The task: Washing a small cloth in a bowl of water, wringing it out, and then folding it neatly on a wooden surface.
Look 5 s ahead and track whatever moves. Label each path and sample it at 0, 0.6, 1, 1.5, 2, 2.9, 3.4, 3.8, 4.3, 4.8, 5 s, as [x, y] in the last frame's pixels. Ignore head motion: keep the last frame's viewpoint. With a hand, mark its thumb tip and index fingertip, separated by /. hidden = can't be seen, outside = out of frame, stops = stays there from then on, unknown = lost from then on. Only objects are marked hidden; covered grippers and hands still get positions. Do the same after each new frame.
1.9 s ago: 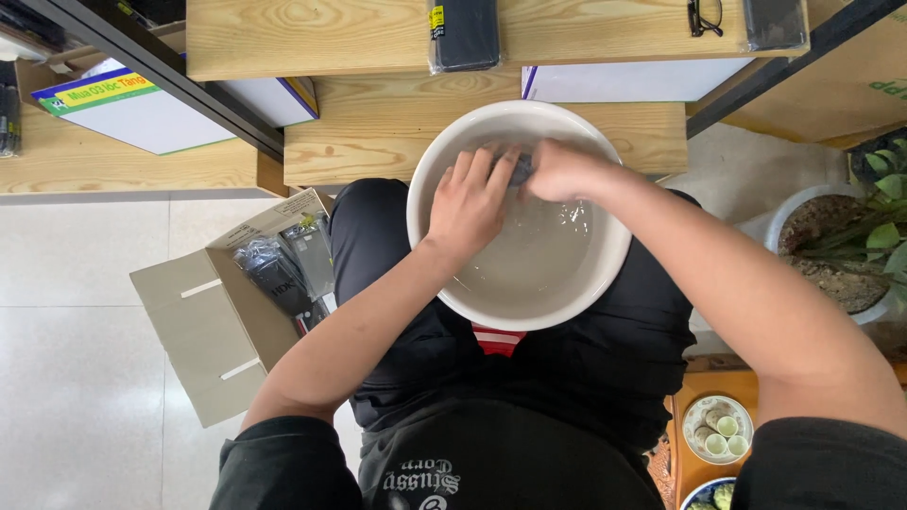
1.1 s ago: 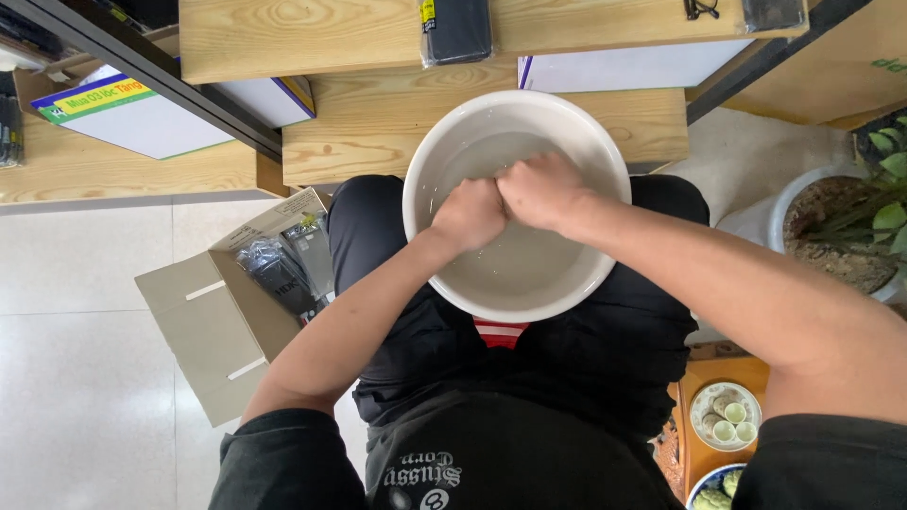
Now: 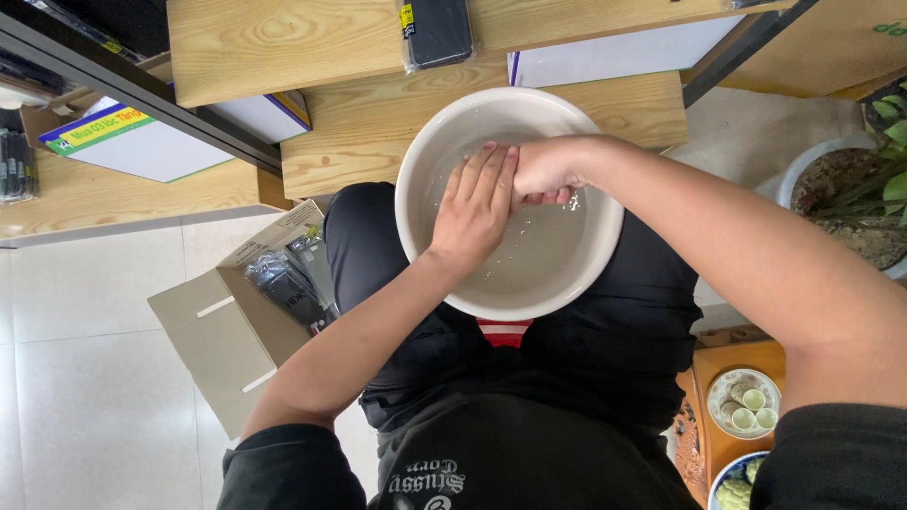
small gray cloth: hidden hidden hidden [466, 175] [426, 156] [498, 188] [519, 55] outside [468, 114] stops
white plastic bowl: [509, 204] [509, 204] [509, 204] [509, 204] [509, 204] [508, 193] [567, 114] [789, 49] [735, 196] [677, 219] [675, 214]
left hand: [503, 189]/[513, 150] [475, 193]/[475, 204] [489, 200]/[492, 207] [486, 206]/[459, 196] [459, 156]/[444, 162] [463, 192]/[484, 168] [524, 80]/[523, 35] outside [489, 127]/[475, 112] stops
right hand: [504, 210]/[522, 199] [498, 170]/[510, 183] [486, 152]/[491, 164] [495, 138]/[496, 162] [514, 154]/[499, 178] [580, 145]/[587, 141] [659, 114]/[661, 106] outside [763, 259]/[775, 256] [685, 279]/[701, 287] [671, 273]/[684, 279]

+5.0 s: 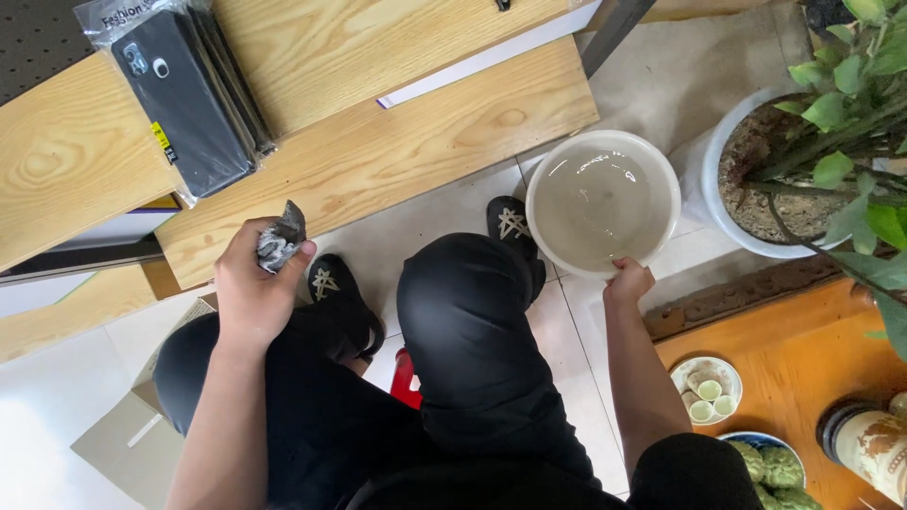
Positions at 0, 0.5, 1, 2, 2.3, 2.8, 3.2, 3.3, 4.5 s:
small gray cloth: [281, 241] [296, 233] [224, 198] [235, 218] [224, 263] [297, 244] [211, 336] [211, 364] [156, 271]
white plastic bowl: [604, 204] [611, 194] [448, 306] stops
left hand: [313, 244]/[288, 235] [298, 244]/[307, 229] [213, 199]/[208, 190] [176, 231]/[164, 223] [203, 234]/[212, 249] [237, 255]/[200, 226] [307, 250]/[300, 223] [243, 286]/[203, 236] [124, 264]/[146, 187]
right hand: [615, 262]/[630, 265] [622, 242]/[626, 252] [323, 242]/[323, 187] [271, 158]/[260, 137] [263, 232]/[255, 222] [271, 190]/[264, 179] [206, 380]/[171, 346] [176, 383]/[148, 368] [195, 337]/[160, 256]

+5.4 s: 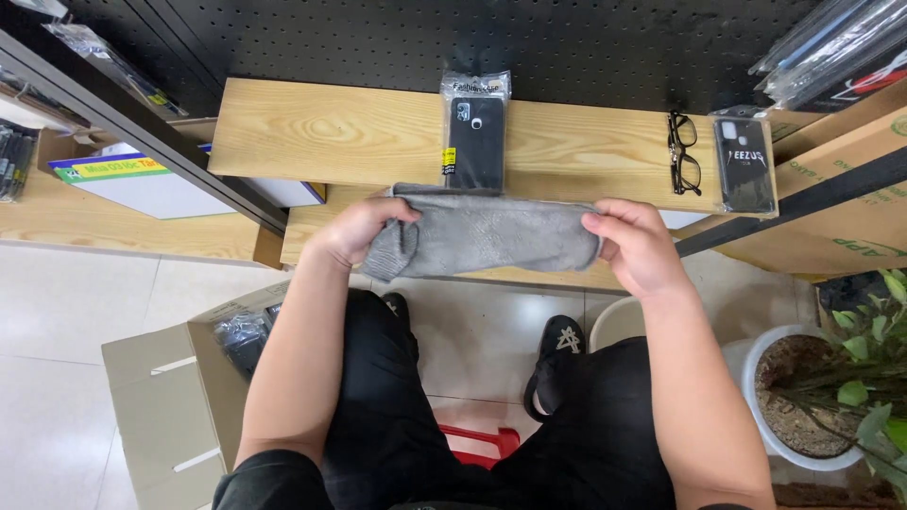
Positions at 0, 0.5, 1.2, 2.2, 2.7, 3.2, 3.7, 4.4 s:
small gray cloth: [486, 234] [543, 226] [516, 225] [517, 205] [514, 216] [522, 266] [507, 216] [494, 245]
left hand: [409, 222]/[424, 212] [435, 189]/[476, 173] [424, 180]/[438, 171] [411, 161]/[405, 187] [394, 179]/[399, 185] [513, 234]/[505, 226] [486, 204]/[472, 192] [495, 224]/[494, 218]
right hand: [587, 218]/[586, 220] [650, 210]/[620, 173] [603, 219]/[598, 198] [635, 202]/[641, 183] [637, 223]/[636, 211] [531, 241]/[525, 218] [534, 238]/[544, 194] [517, 252]/[525, 236]

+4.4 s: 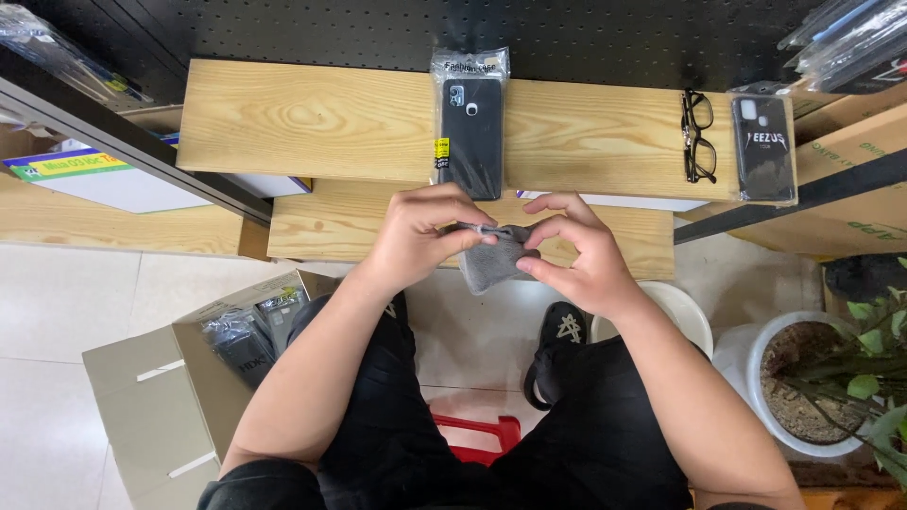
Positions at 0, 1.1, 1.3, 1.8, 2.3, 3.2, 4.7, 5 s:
small gray cloth: [495, 256] [496, 267] [498, 263] [507, 239] [513, 268] [488, 187] [524, 199] [548, 191]
left hand: [496, 236]/[495, 229] [498, 244]/[499, 235] [493, 241]/[494, 234] [472, 234]/[473, 194] [521, 250]/[531, 239] [370, 131]/[364, 128] [398, 150]/[398, 147] [428, 164]/[429, 159]
right hand: [520, 260]/[529, 243] [513, 282]/[506, 255] [516, 277]/[529, 270] [554, 235]/[573, 192] [533, 255]/[542, 204] [601, 200]/[604, 186] [657, 177]/[668, 173] [678, 168]/[690, 162]

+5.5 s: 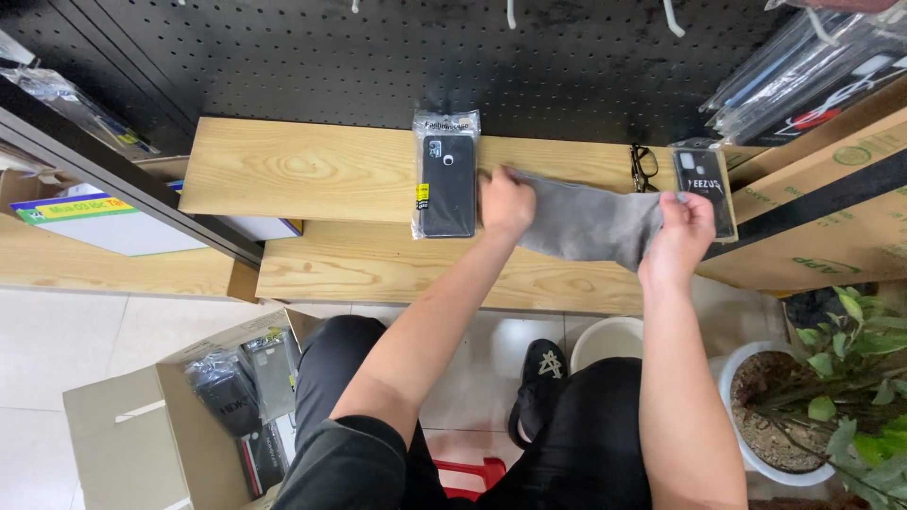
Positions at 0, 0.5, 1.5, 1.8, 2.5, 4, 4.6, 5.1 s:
small gray cloth: [587, 221] [503, 204] [500, 187] [496, 188] [504, 190] [506, 180] [508, 190] [507, 196]
stack of wrapped black phone cases: [446, 178] [346, 181] [333, 171] stops
left hand: [518, 191]/[517, 182] [421, 175]/[416, 172] [464, 177]/[463, 160] [481, 188]/[469, 153] [488, 189]/[478, 151] [419, 199]/[426, 202] [478, 180]/[483, 165] [486, 196]/[477, 160]
right hand: [664, 194]/[677, 197] [586, 165]/[595, 165] [499, 179]/[498, 157] [493, 197]/[501, 164] [509, 190]/[520, 159] [586, 217]/[580, 213] [500, 185]/[495, 164] [522, 197]/[535, 169]

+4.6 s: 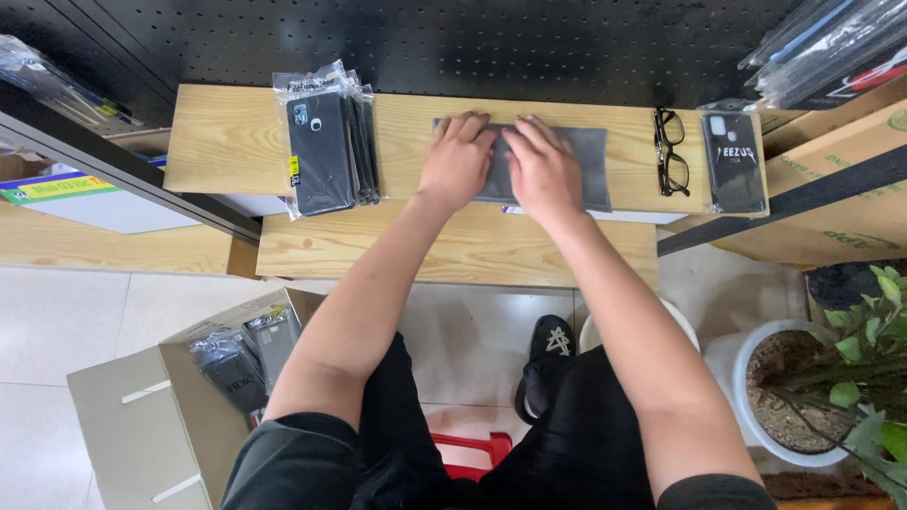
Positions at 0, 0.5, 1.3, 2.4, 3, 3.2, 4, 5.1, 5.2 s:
small gray cloth: [519, 164] [518, 171] [522, 208] [496, 191] [507, 224] [502, 248] [489, 242] [466, 247] [460, 235]
left hand: [486, 154]/[491, 137] [494, 171]/[485, 131] [428, 187]/[430, 170] [392, 162]/[379, 144] [442, 197]/[441, 184] [495, 227]/[487, 211] [500, 235]/[493, 222] [451, 228]/[457, 213] [439, 222]/[444, 204]
right hand: [510, 158]/[505, 136] [535, 172]/[549, 140] [615, 203]/[617, 189] [623, 182]/[619, 170] [584, 200]/[585, 200] [526, 225]/[528, 217] [511, 238]/[513, 226] [498, 262]/[510, 243] [507, 250]/[512, 238]

